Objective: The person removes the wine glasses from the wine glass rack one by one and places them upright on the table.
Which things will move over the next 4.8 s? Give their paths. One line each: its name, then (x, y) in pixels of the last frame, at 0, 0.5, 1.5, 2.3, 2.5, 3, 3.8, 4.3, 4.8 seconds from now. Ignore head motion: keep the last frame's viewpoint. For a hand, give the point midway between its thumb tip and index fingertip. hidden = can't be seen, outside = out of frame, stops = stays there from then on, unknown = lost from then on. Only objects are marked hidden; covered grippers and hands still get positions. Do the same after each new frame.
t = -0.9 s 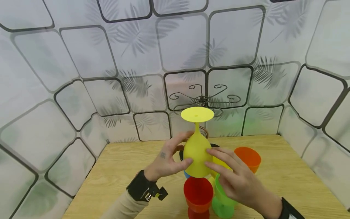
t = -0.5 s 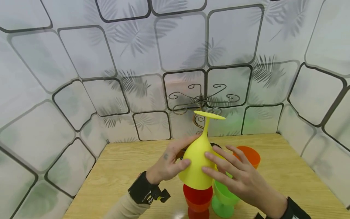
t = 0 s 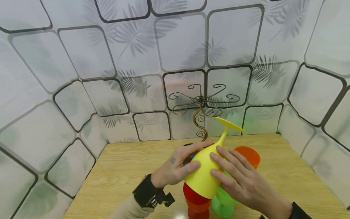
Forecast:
yellow plastic wine glass: (209, 164) (222, 165) (249, 161) (263, 168) (263, 171) (258, 179) (252, 185) (250, 185) (248, 186)
left hand: (207, 150) (209, 151) (225, 149) (242, 164) (244, 166) (244, 171) (243, 176) (241, 178) (240, 179)
right hand: (214, 175) (225, 175) (258, 166) (265, 171) (264, 173) (259, 178) (252, 184) (250, 185) (248, 186)

